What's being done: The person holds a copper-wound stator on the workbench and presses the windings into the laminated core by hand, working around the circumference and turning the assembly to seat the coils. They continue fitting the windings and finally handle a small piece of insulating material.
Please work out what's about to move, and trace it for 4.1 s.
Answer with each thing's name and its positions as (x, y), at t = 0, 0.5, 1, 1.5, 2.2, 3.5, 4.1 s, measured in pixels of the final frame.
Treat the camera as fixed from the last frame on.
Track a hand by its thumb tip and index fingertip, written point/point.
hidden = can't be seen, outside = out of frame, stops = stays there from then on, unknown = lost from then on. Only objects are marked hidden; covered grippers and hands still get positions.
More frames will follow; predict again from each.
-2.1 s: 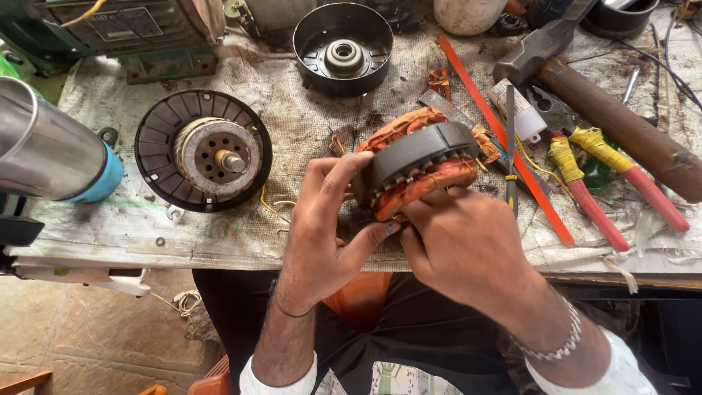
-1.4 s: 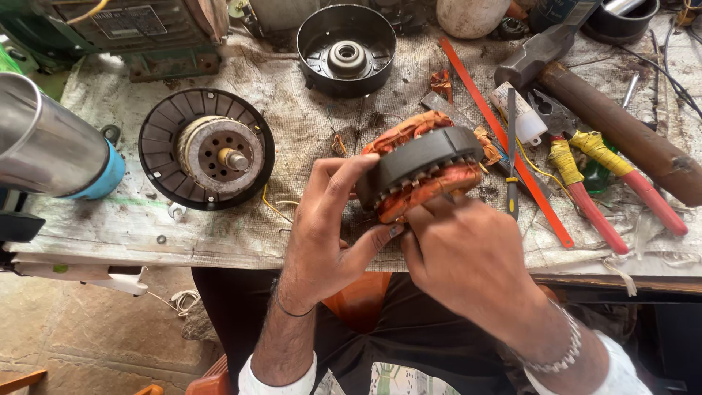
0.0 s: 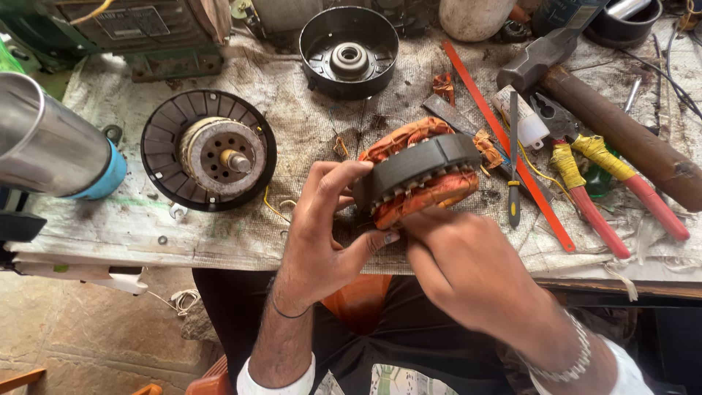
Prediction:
small dark grey sheet: hidden (442, 202) (437, 201) (429, 205) (428, 206) (422, 202) hidden
right hand: (420, 252)/(418, 248) (409, 238)/(418, 230) (408, 247)/(410, 227) (410, 251)/(409, 228) (402, 245)/(409, 235) (407, 247)/(417, 250) (421, 252)/(417, 231)

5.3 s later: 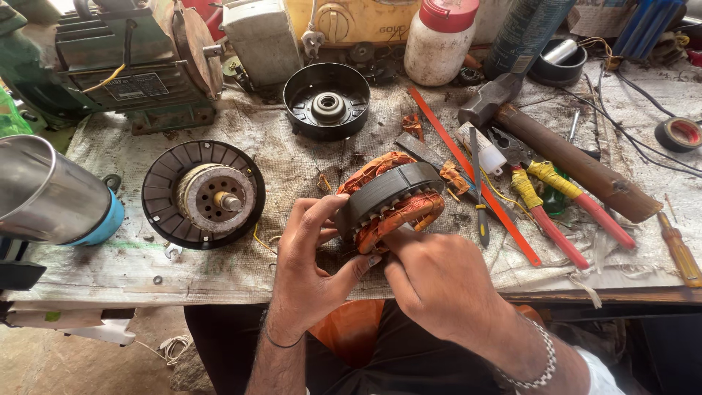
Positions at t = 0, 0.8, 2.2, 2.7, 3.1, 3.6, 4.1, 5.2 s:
small dark grey sheet: hidden (411, 232) (420, 228) (425, 225) (429, 223) (453, 252) (461, 238) (453, 250)
right hand: (398, 270)/(406, 266) (400, 284)/(394, 240) (399, 271)/(399, 243) (407, 278)/(400, 233) (413, 275)/(406, 236) (458, 282)/(459, 246) (468, 243)/(468, 219) (448, 271)/(453, 234)

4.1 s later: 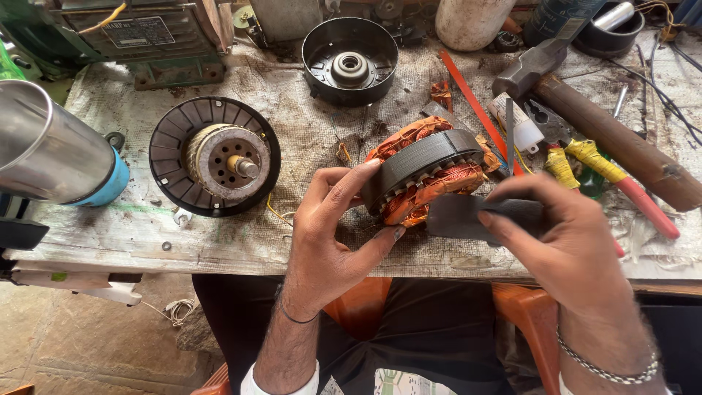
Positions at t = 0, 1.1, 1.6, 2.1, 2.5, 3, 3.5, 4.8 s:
small dark grey sheet: (480, 218) (472, 231) (453, 240) (459, 247) (461, 254) (461, 249) (449, 250) (438, 255)
left hand: (391, 235)/(378, 166) (394, 234)/(379, 164) (394, 234)/(378, 166) (396, 239)/(379, 204) (417, 259)/(435, 237) (431, 277)/(440, 244) (427, 270)/(421, 252) (434, 267)/(423, 244)
right hand: (487, 224)/(489, 198) (464, 252)/(474, 213) (436, 257)/(456, 218) (429, 269)/(454, 225) (434, 278)/(449, 235) (435, 283)/(455, 242) (440, 275)/(444, 223) (448, 259)/(434, 239)

